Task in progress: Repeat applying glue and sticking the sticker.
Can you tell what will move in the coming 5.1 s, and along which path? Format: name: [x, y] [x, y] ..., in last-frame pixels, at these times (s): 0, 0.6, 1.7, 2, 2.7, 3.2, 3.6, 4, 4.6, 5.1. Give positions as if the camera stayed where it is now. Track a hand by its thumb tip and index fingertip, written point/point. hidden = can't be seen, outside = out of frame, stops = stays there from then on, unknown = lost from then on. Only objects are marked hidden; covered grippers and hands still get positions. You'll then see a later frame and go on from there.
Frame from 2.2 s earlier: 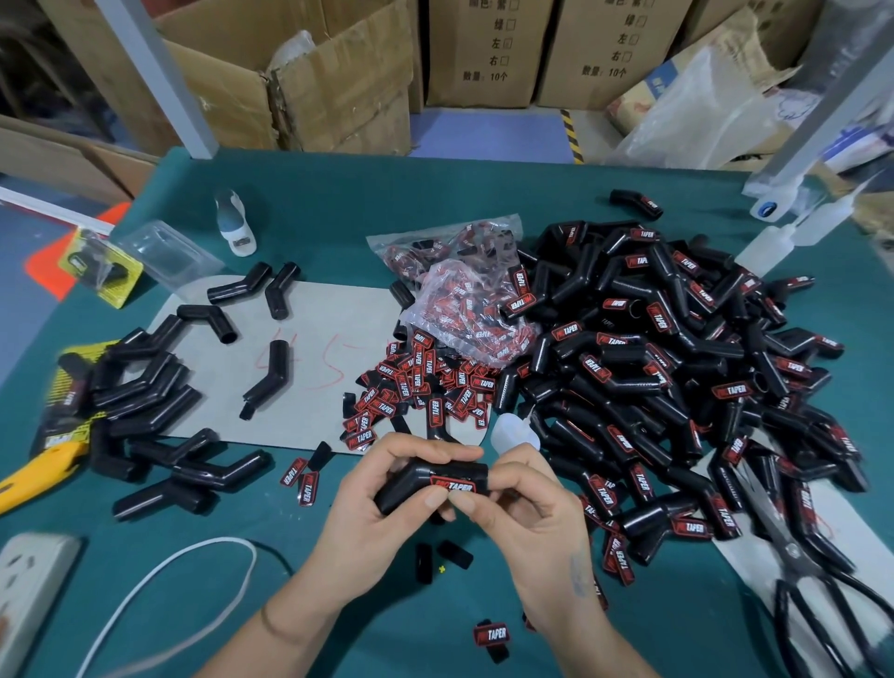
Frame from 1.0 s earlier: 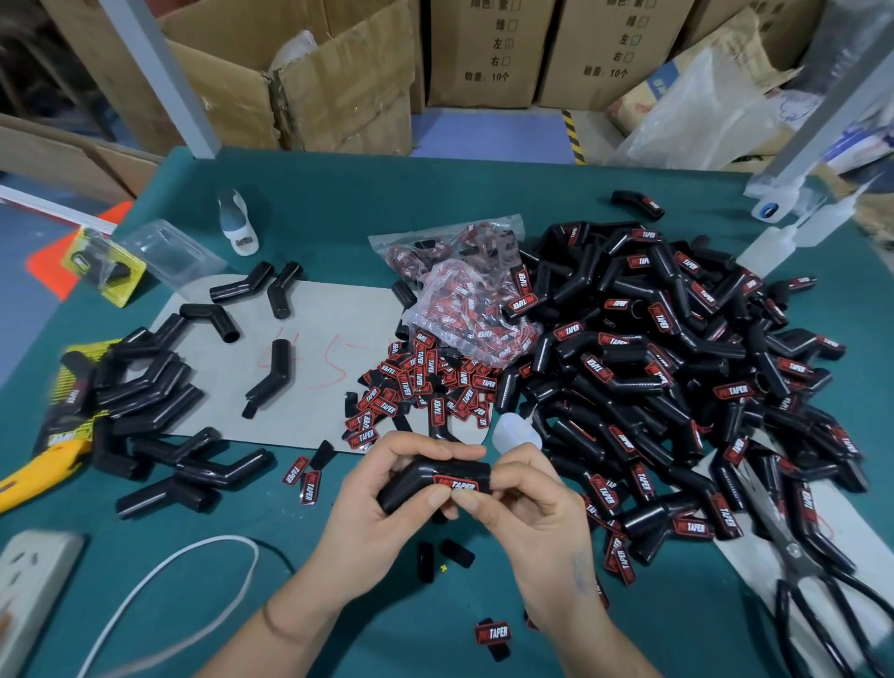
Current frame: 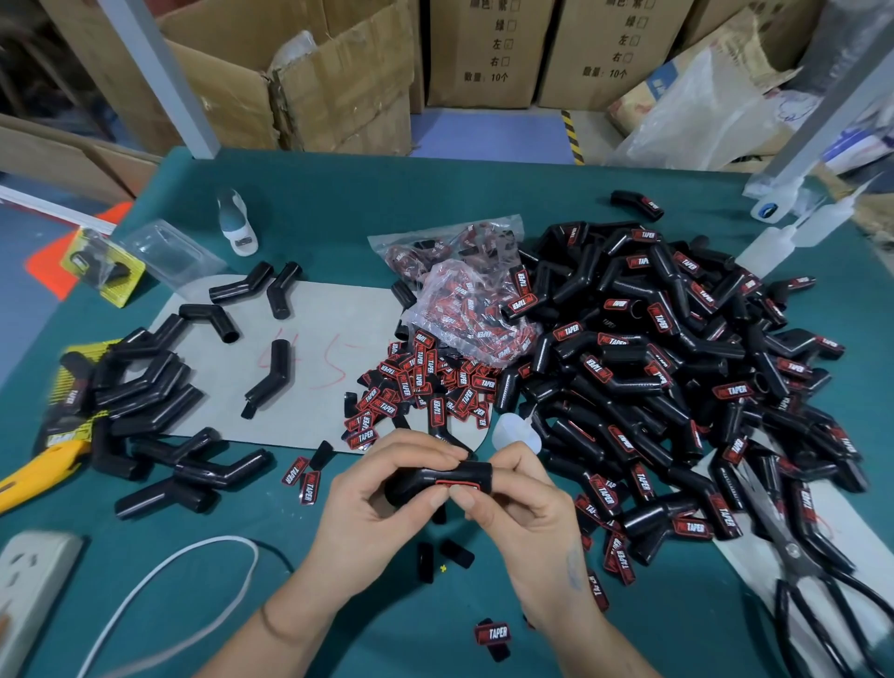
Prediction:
black elbow pipe fitting with red sticker: [437, 477] [437, 477] [436, 475] [436, 472] [434, 471] [433, 472] [430, 469] [422, 461] [393, 439] [400, 442]
left hand: [443, 470]/[450, 450] [444, 480]/[454, 456] [443, 471]/[450, 451] [442, 475]/[451, 452] [442, 473]/[454, 453] [440, 475]/[455, 447] [436, 469]/[453, 441] [435, 464]/[452, 438] [401, 438]/[419, 416] [411, 440]/[426, 417]
right hand: [447, 490]/[446, 476] [451, 490]/[447, 477] [453, 489]/[454, 485] [452, 487]/[453, 486] [455, 483]/[454, 493] [454, 486]/[451, 494] [450, 478]/[461, 513] [447, 466]/[447, 498] [423, 434]/[400, 443] [431, 442]/[409, 450]

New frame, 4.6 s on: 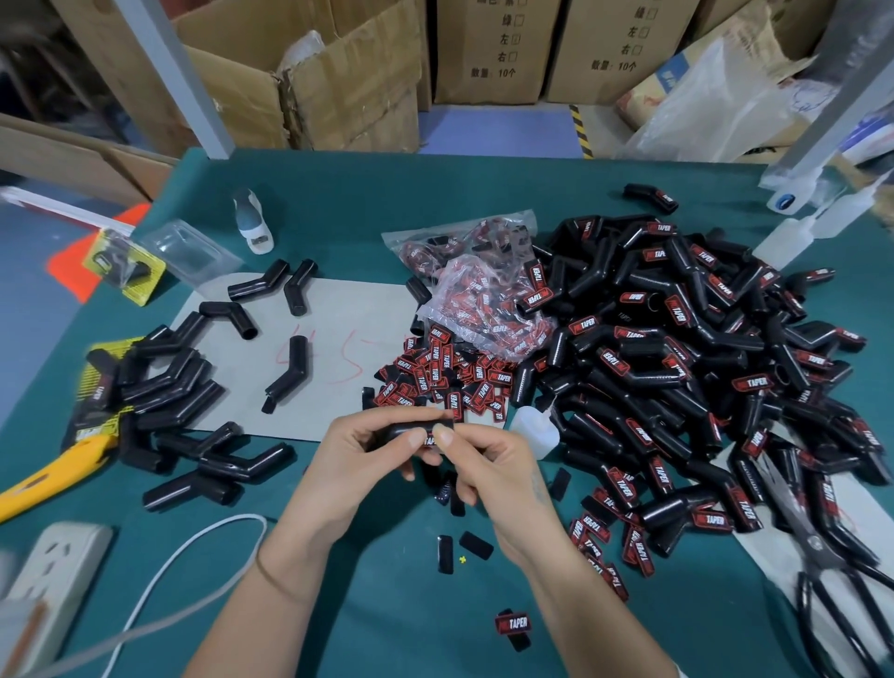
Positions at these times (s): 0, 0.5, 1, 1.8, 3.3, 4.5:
black elbow pipe fitting with red sticker: [413, 432] [420, 435] [421, 433] [419, 440] [426, 441] [434, 445]
left hand: [422, 431]/[439, 409] [431, 433]/[446, 411] [422, 422]/[433, 411] [436, 435]/[443, 424] [422, 440]/[446, 415] [439, 456]/[425, 388]
right hand: [442, 427]/[420, 436] [451, 435]/[429, 444] [460, 419]/[436, 449] [464, 432]/[453, 476] [450, 452]/[436, 457] [461, 447]/[445, 446]

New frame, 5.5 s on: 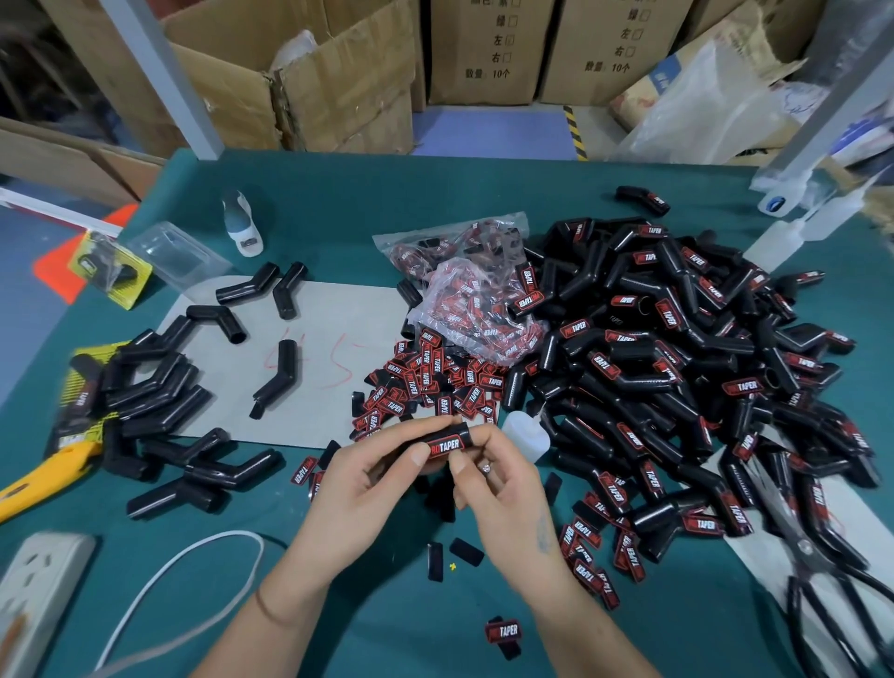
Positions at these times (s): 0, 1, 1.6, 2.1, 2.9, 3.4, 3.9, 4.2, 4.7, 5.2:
black elbow pipe fitting with red sticker: [425, 446] [418, 447] [428, 458] [426, 456] [415, 452] [413, 457] [414, 462] [433, 458] hidden hidden
plain black elbow pipe fitting: [285, 376] [285, 376] [285, 376] [285, 376] [285, 376] [285, 376] [285, 376] [285, 376] [285, 369] [311, 368]
left hand: [426, 448]/[452, 416] [415, 444]/[432, 432] [428, 462]/[451, 431] [423, 464]/[450, 429] [426, 446]/[440, 427] [423, 451]/[437, 433] [415, 454]/[432, 437] [404, 447]/[429, 410] [313, 387]/[302, 372] [310, 380]/[296, 356]
right hand: [452, 455]/[443, 458] [449, 461]/[441, 457] [444, 456]/[445, 453] [437, 466]/[443, 456] [464, 446]/[443, 487] [461, 453]/[444, 499] [450, 464]/[439, 495] [480, 462]/[454, 479] [686, 341]/[698, 332] [512, 466]/[534, 399]

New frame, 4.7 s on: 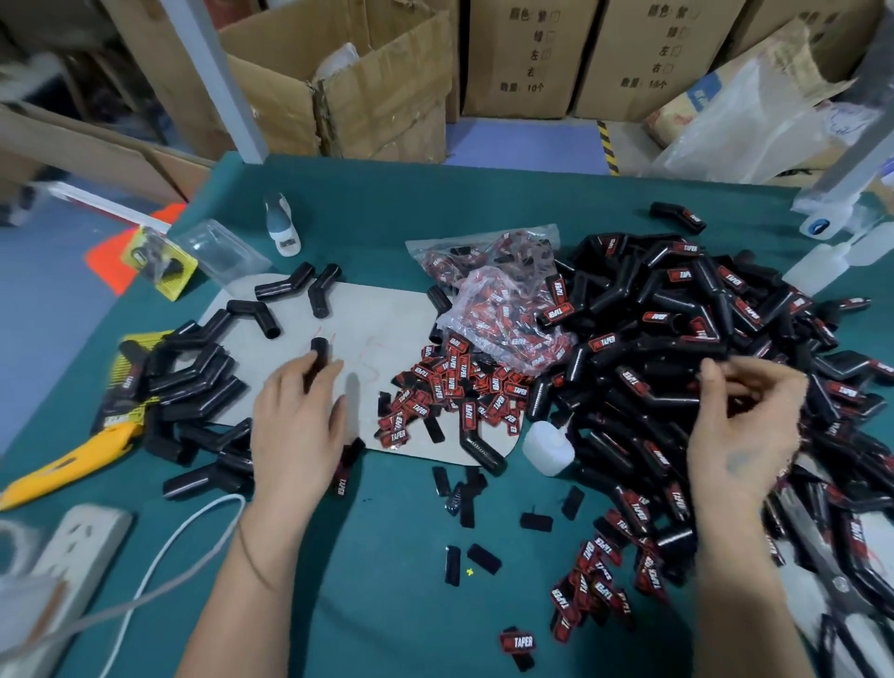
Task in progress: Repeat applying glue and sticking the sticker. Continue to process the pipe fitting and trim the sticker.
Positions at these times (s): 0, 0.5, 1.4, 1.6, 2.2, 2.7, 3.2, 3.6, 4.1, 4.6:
plain black elbow pipe fitting: [316, 366] [341, 366] [451, 470] [464, 488] [601, 623] [571, 611] [541, 600] [549, 602] [540, 595] [542, 595]
white needle-tip glue bottle: [548, 447] [548, 447] [537, 463] stops
black-handled scissors: [842, 593] [842, 593] [842, 593] [842, 593] [850, 584] [813, 664] [677, 653] [671, 648] [670, 637] [686, 649]
left hand: [341, 386]/[331, 371] [339, 378]/[327, 354] [466, 474]/[455, 404] [484, 494]/[463, 423] [555, 668]/[606, 562] [564, 606]/[587, 536] [536, 598]/[550, 520] [532, 593]/[561, 526] [526, 583]/[562, 524] [537, 609]/[556, 517]
right hand: [718, 361]/[730, 352] [533, 476]/[558, 410] [525, 470]/[533, 451] [523, 474]/[530, 450] outside/[873, 612] outside/[813, 638] outside/[676, 619] outside/[661, 610] [686, 672]/[676, 602] outside/[672, 606]

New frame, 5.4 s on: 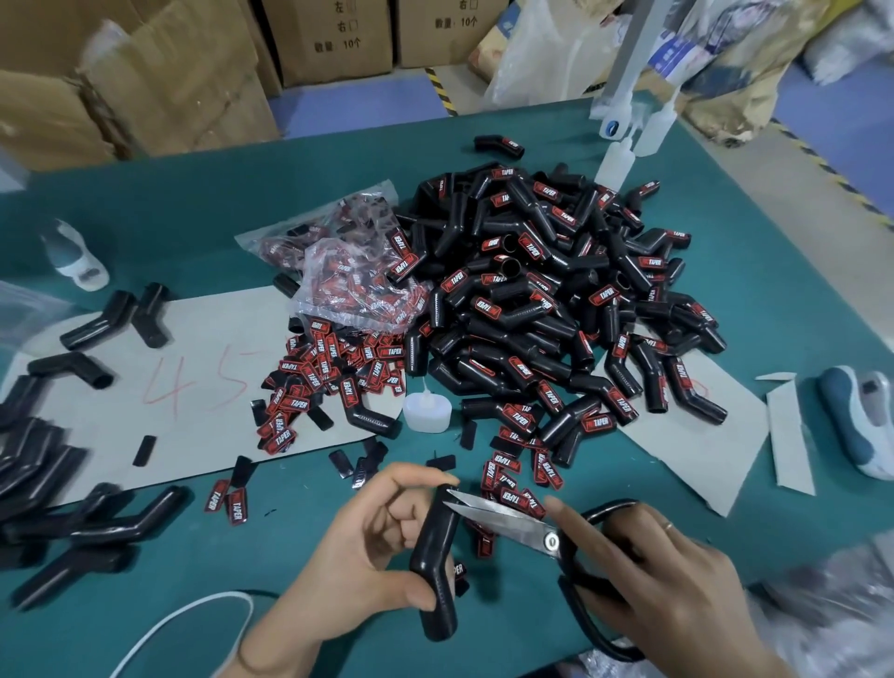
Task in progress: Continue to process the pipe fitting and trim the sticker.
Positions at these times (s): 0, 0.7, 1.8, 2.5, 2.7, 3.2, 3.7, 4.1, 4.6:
plain black elbow pipe fitting: [432, 561] [415, 566] [342, 482] [308, 425] [311, 426] [310, 419] [282, 404] [292, 406] [307, 398]
black-handled scissors: [552, 541] [563, 548] [650, 471] [645, 462] stops
small bunch of red stickers: [501, 492] [501, 492] [501, 492] [495, 497] [432, 520] [412, 528] [363, 525] stops
left hand: [445, 581]/[448, 473] [410, 555]/[460, 489] [344, 432]/[353, 432] [309, 424]/[314, 377] [313, 423]/[317, 379] [319, 427]/[320, 369] [294, 406]/[293, 381] [301, 415]/[298, 383] [291, 408]/[303, 374]
right hand: [577, 536]/[556, 489] [584, 548]/[557, 494] [701, 513]/[667, 465] [475, 554]/[498, 484] [428, 567]/[427, 491] [421, 591]/[411, 511] [433, 506]/[364, 467] [362, 471]/[373, 452] [421, 428]/[405, 406]

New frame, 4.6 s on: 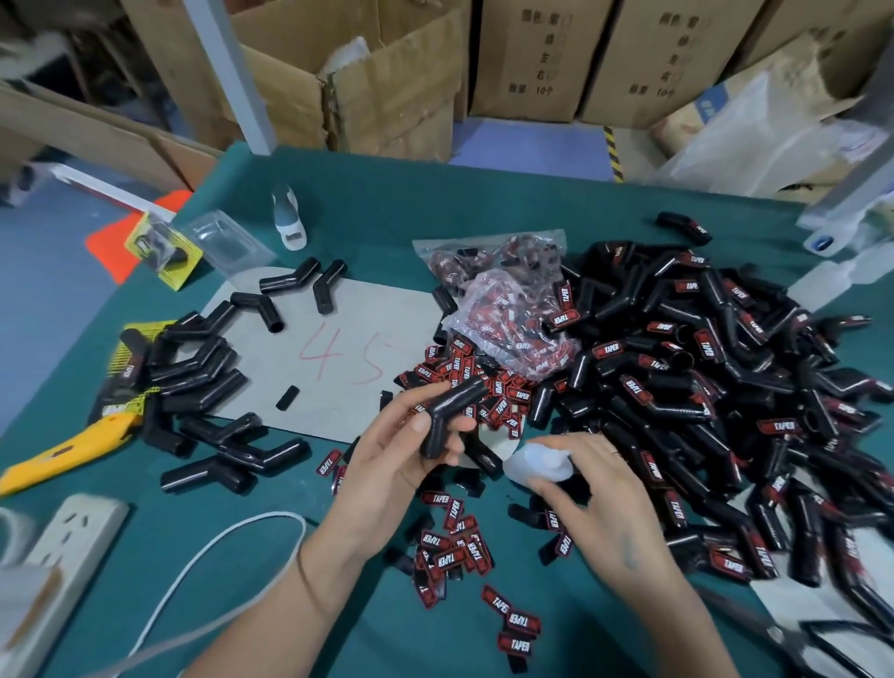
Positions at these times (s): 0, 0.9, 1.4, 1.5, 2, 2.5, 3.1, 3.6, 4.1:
plain black elbow pipe fitting: [444, 411] [450, 439] [452, 447] stops
white needle-tip glue bottle: [538, 466] [615, 458] [616, 472] [615, 472] [617, 474] [618, 476] stops
left hand: [430, 415]/[447, 387] [461, 456]/[453, 380] [461, 462]/[456, 387] stops
right hand: [532, 481]/[527, 455] [613, 455]/[603, 429] [600, 481]/[617, 444] [609, 479]/[617, 440] [606, 484]/[614, 443] stops

